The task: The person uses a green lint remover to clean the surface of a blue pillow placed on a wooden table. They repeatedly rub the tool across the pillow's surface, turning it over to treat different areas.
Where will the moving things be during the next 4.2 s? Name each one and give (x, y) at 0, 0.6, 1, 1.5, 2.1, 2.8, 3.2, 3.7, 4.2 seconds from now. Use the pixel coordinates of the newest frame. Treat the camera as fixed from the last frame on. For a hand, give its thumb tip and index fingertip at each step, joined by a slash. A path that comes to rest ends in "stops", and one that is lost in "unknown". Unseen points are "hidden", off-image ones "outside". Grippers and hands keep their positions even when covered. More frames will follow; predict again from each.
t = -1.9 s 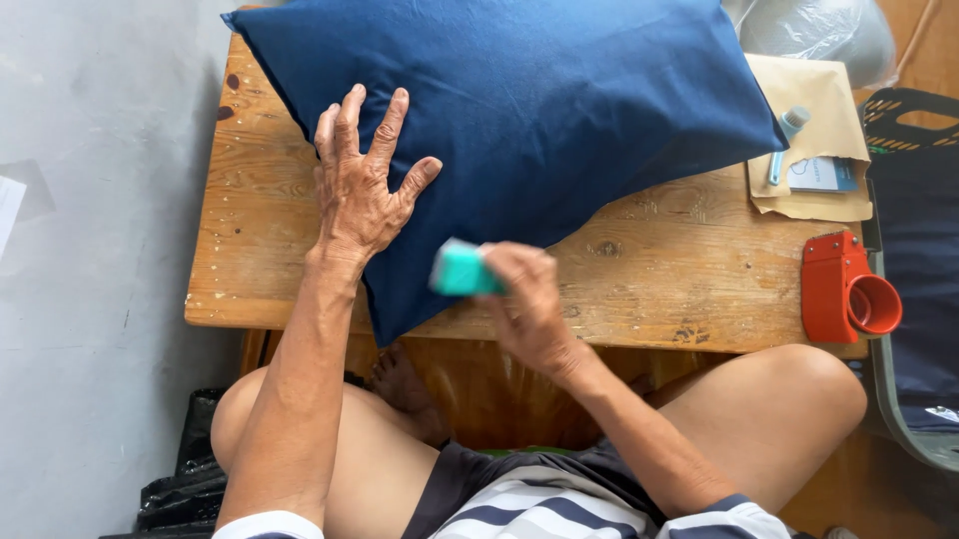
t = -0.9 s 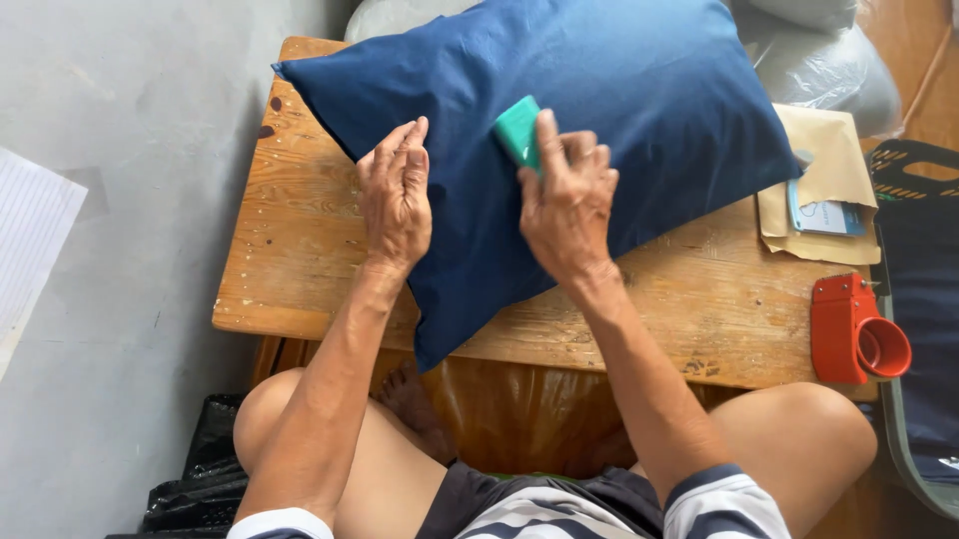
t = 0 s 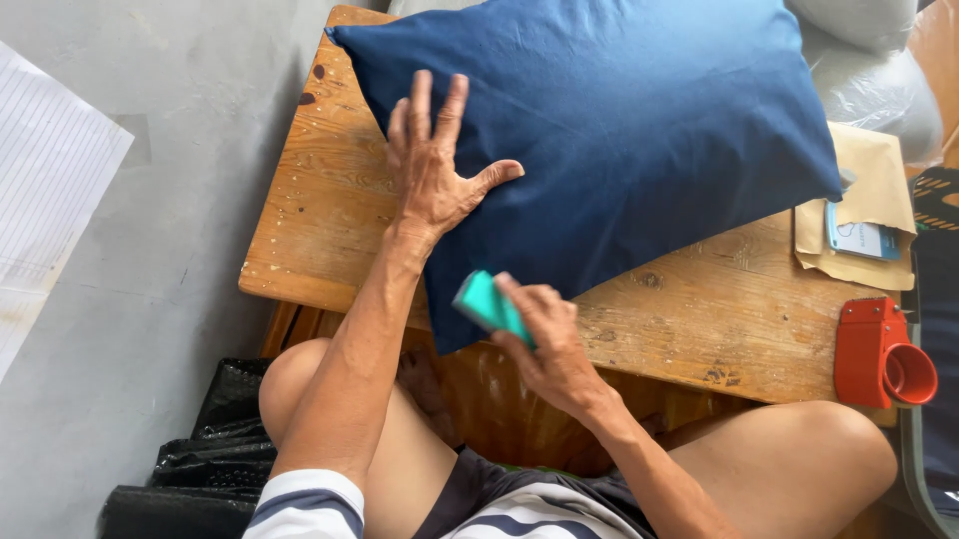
blue pillow with straps: (584, 135) (625, 95) (656, 94) (664, 85) (651, 90) (649, 87) stops
green lint remover brush: (491, 305) (697, 143) (656, 101) (627, 246) (674, 114) outside (555, 168) outside (534, 104)
left hand: (521, 172)/(460, 80) (573, 151)/(455, 132) (583, 145)/(501, 139) (585, 142)/(492, 87) (569, 147)/(522, 88) (565, 166)/(525, 90) (538, 206)/(488, 76) (634, 306)/(670, 219) (636, 321)/(665, 250)
right hand: (498, 336)/(504, 279) (686, 163)/(725, 124) (652, 135)/(676, 81) (634, 276)/(644, 222) (676, 148)/(692, 97) (782, 9)/outside (556, 194)/(548, 154) (721, 3)/outside (542, 133)/(545, 89)

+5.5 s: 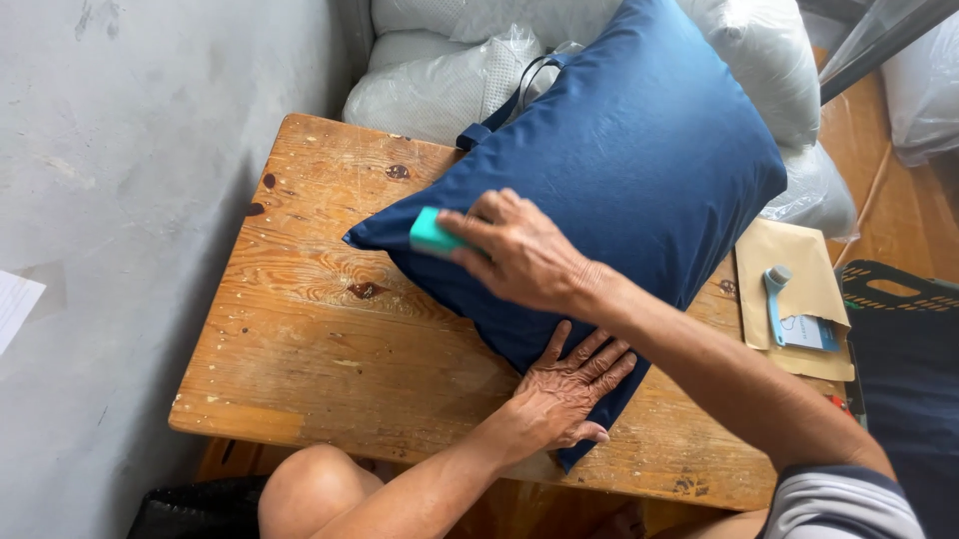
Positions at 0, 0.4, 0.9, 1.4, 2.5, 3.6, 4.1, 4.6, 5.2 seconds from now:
blue pillow with straps: (592, 202) (591, 207) (592, 208) (589, 202) (589, 196) (591, 199) (596, 218) (587, 228) (596, 243)
green lint remover brush: (439, 234) (577, 50) (457, 147) (504, 124) (399, 204) (478, 347) (658, 163) (550, 409) (584, 382)
left hand: (609, 438)/(634, 358) (607, 440)/(637, 360) (607, 440)/(636, 362) (607, 438)/(635, 358) (605, 435)/(632, 357) outside/(573, 496) (535, 254)/(528, 220) (562, 285)/(540, 201) (564, 336)/(583, 248)
right hand: (453, 255)/(439, 216) (576, 67)/(588, 56) (458, 163)/(457, 145) (507, 135)/(522, 129) (395, 211)/(425, 210) (495, 355)/(476, 344) (652, 186)/(685, 141) (562, 424)/(558, 392) (600, 399)/(597, 373)

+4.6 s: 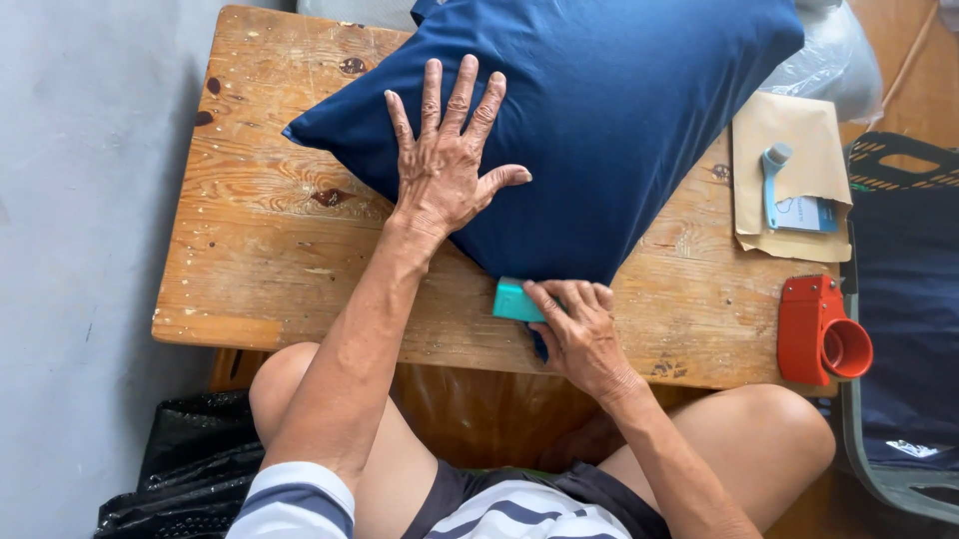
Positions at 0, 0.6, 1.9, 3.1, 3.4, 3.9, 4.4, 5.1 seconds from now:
blue pillow with straps: (554, 105) (564, 120) (567, 124) (574, 127) (567, 127) (578, 135) (564, 148) (558, 157)
green lint remover brush: (521, 301) (554, 271) (591, 318) (612, 309) (607, 312) (640, 303) (595, 237) (567, 300)
left hand: (532, 174)/(500, 77) (537, 230)/(549, 127) (534, 213)/(508, 87) (394, 203)/(322, 198) (382, 201)/(356, 203) (471, 140)/(434, 78) (557, 205)/(563, 119) (558, 207)/(514, 77)
right hand: (534, 315)/(528, 284) (570, 287)/(567, 261) (616, 336)/(588, 305) (618, 311)/(627, 297) (620, 317)/(621, 302) (599, 333)/(650, 276) (595, 248)/(601, 217) (564, 314)/(557, 278)

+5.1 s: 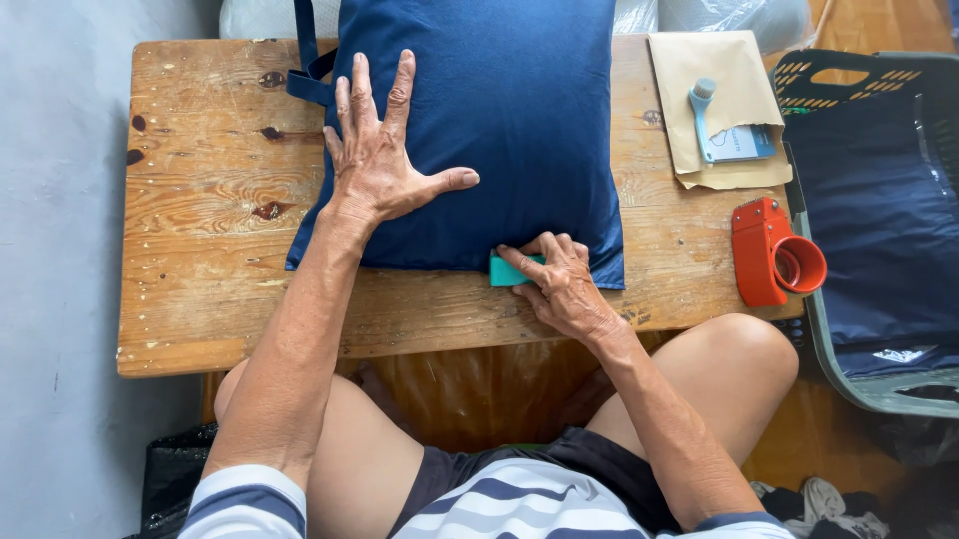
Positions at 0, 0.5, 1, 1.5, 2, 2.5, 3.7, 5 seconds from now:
blue pillow with straps: (468, 127) (469, 121) (467, 123) (477, 121) (475, 119) (474, 116) (497, 126) (495, 133)
green lint remover brush: (514, 268) (500, 201) (447, 248) (461, 295) (506, 264) (557, 264) (467, 270) (364, 312)
left hand: (479, 177)/(406, 57) (462, 153)/(402, 60) (437, 134)/(389, 59) (434, 132)/(354, 49) (434, 134)/(328, 65) (437, 137)/(332, 68) (459, 148)/(354, 104) (468, 148)/(424, 83)
right hand: (515, 282)/(499, 248) (490, 218)/(511, 184) (453, 258)/(451, 240) (465, 314)/(455, 276) (508, 284)/(504, 252) (576, 277)/(559, 251) (469, 284)/(468, 261) (359, 320)/(364, 288)

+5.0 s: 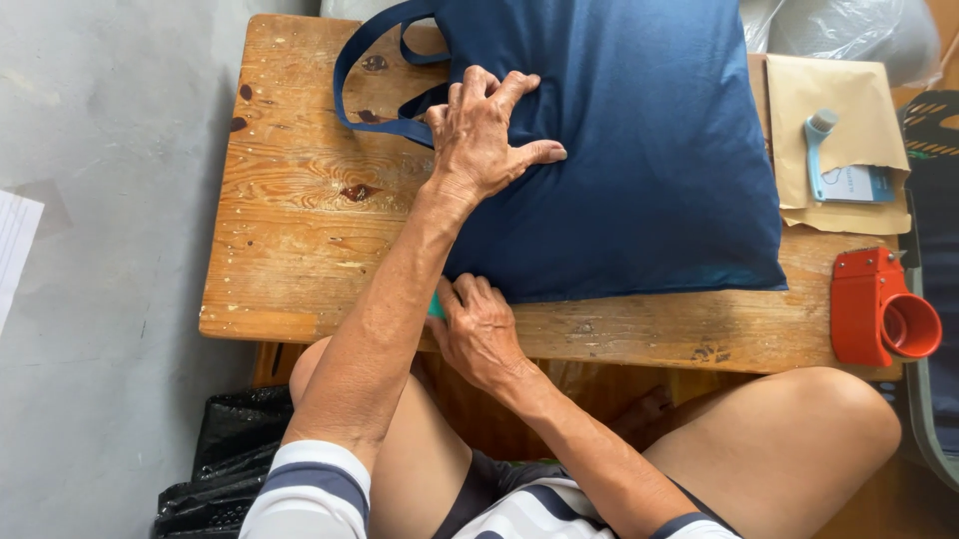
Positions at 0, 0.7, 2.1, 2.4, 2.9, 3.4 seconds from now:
green lint remover brush: (437, 305) (437, 249) (493, 296) (469, 328) (602, 206) (572, 299)
left hand: (569, 154)/(533, 83) (502, 68)/(536, 91) (599, 182)/(529, 89) (598, 179)/(558, 73) (586, 150)/(568, 75) (589, 154)/(568, 75)
right hand: (430, 313)/(441, 282) (457, 256)/(458, 238) (494, 304)/(496, 289) (478, 345)/(468, 312) (598, 221)/(613, 189) (573, 312)/(570, 282)

